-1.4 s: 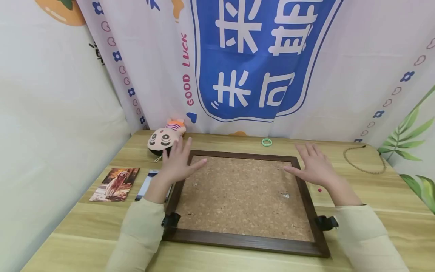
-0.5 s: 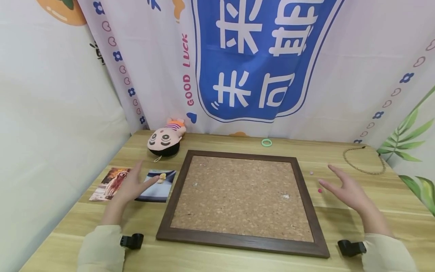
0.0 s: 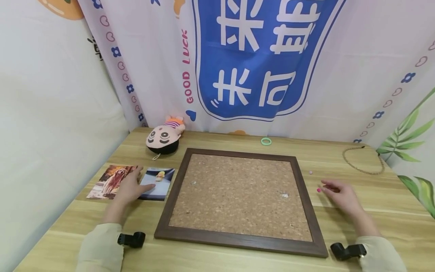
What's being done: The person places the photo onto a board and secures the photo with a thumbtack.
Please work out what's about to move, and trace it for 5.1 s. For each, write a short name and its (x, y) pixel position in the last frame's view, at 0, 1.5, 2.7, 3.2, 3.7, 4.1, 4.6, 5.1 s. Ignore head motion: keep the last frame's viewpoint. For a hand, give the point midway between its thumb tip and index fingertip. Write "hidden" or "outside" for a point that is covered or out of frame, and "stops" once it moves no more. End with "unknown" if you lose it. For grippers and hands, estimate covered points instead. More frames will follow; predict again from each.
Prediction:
blue photo of a yellow duck: (155, 184) (154, 181) (201, 149) (241, 154) (268, 164) (275, 170) (279, 175) (279, 175)
pink thumbtack: (319, 190) (326, 183) (307, 149) (295, 143) (285, 140) (284, 147) (280, 155) (278, 158)
left hand: (143, 174) (139, 176) (183, 147) (224, 151) (252, 161) (260, 167) (263, 172) (263, 172)
right hand: (315, 184) (318, 181) (301, 151) (287, 144) (277, 141) (276, 147) (273, 155) (270, 159)

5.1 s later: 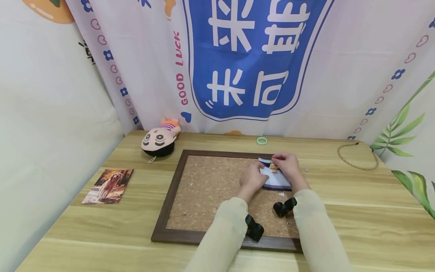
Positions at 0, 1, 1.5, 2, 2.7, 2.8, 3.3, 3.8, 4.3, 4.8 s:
right hand: (266, 158) (264, 160) (263, 161) (264, 162) (264, 163) (264, 163) (264, 162) (264, 163) (263, 160) (282, 145)

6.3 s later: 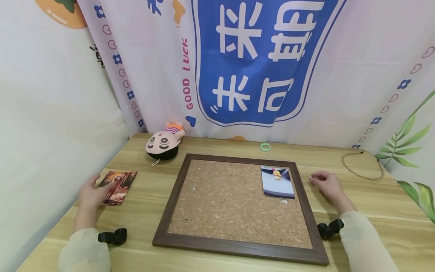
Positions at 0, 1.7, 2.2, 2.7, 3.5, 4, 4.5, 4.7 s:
autumn photo of a dog: (114, 187) hidden (164, 161) (203, 161) (207, 174) stops
pale lavender thumbtack: (311, 176) (319, 167) (304, 151) (277, 143) (223, 160) (216, 167) stops
right hand: (304, 176) (312, 168) (297, 151) (269, 145) (217, 163) (208, 169) stops

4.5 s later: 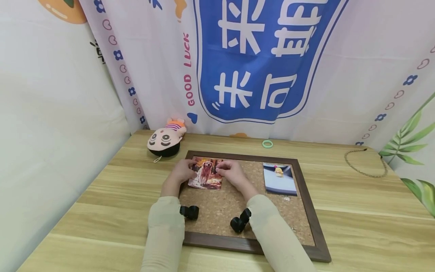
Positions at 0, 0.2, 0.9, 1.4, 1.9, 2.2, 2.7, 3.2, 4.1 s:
pale lavender thumbtack: (217, 165) (218, 165) (216, 162) (213, 158) (209, 158) stops
right hand: (210, 169) (210, 169) (210, 165) (207, 158) (203, 158) stops

